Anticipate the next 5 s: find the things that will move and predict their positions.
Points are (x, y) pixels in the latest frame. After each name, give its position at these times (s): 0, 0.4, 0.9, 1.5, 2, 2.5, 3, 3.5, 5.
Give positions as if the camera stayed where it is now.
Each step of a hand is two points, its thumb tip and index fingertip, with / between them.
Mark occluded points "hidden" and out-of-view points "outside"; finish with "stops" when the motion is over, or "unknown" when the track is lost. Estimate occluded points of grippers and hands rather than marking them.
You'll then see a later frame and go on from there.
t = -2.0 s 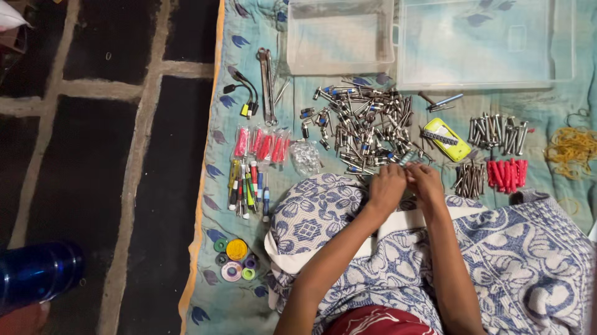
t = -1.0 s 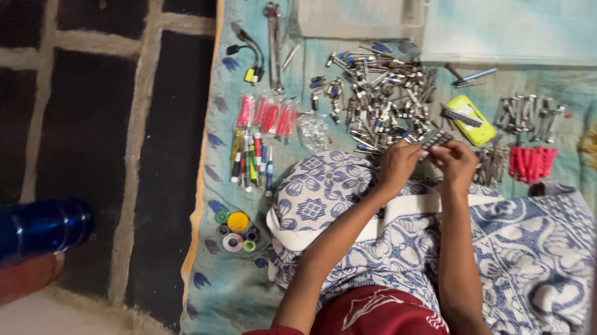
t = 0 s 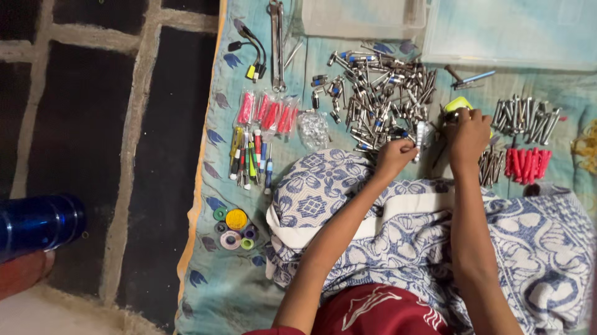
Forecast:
black strip with silver cells: (421, 136) (410, 126) (366, 121) (382, 115) (374, 116) (397, 128) (424, 141) (552, 174) hidden
black strip with silver cells: (453, 115) (424, 124) (381, 116) (397, 111) (385, 115) (405, 127) (428, 141) (558, 171) (531, 180)
left hand: (418, 150)/(413, 152) (410, 144)/(406, 138) (348, 148)/(346, 130) (364, 141)/(364, 130) (366, 144)/(361, 125) (371, 147)/(366, 141) (405, 156)/(402, 149) (536, 187)/(533, 175) (515, 183)/(517, 177)
right hand: (454, 125)/(461, 113) (425, 126)/(424, 128) (364, 127)/(370, 130) (371, 124)/(376, 127) (374, 123)/(378, 130) (379, 129)/(384, 137) (412, 145)/(418, 146) (551, 174)/(554, 175) (529, 197)/(533, 199)

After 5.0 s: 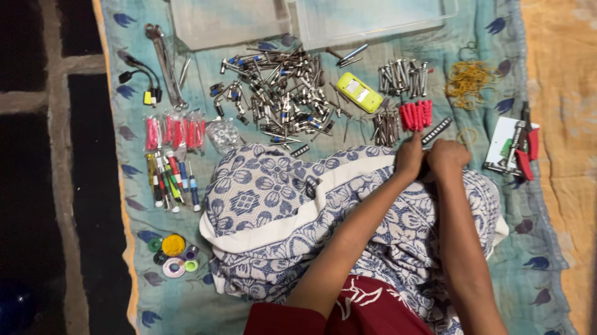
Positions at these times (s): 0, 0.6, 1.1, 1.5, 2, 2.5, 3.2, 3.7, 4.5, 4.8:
left hand: (420, 140)/(421, 135) (377, 138)/(377, 131) (290, 120)/(285, 118) (292, 119)/(291, 119) (291, 121)/(290, 120) (315, 119)/(304, 123) (315, 125)/(309, 118) (305, 112)/(307, 110) (311, 128)/(318, 102) (310, 127)/(315, 105)
right hand: (436, 150)/(442, 150) (389, 123)/(392, 120) (320, 130)/(324, 118) (319, 124)/(324, 117) (317, 130)/(323, 115) (320, 98)/(309, 108) (322, 94)/(305, 106) (328, 89)/(305, 99) stops

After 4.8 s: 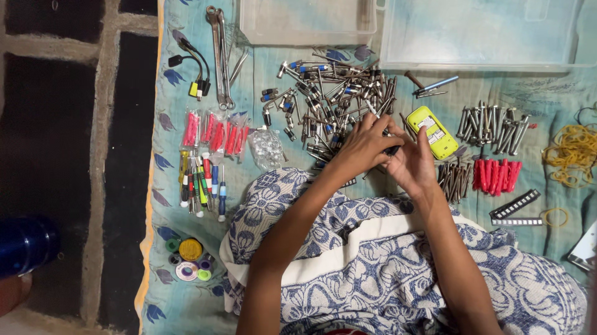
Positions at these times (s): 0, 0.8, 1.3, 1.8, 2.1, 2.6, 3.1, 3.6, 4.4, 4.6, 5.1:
bunch of black and silver metal connectors: (393, 148) (409, 146) (407, 148) (405, 147) (396, 150) (392, 149) (412, 146) (406, 148) stops
left hand: (385, 164)/(399, 142) (360, 138)/(361, 136) (346, 162)/(353, 152) (347, 156)/(353, 152) (381, 156)/(380, 152) (383, 142)/(379, 140) (344, 113)/(345, 106) (350, 127)/(357, 123) (398, 147)/(404, 133) (397, 149)/(403, 134) (393, 144)/(392, 141)
right hand: (426, 126)/(388, 126) (420, 129)/(403, 131) (416, 133)/(402, 133) (417, 131)/(402, 132) (429, 124)/(391, 135) (428, 126)/(387, 133) (424, 131)/(413, 130) (414, 134)/(408, 128) (422, 133)/(403, 132) (421, 135)/(402, 132) (422, 136)/(398, 125)

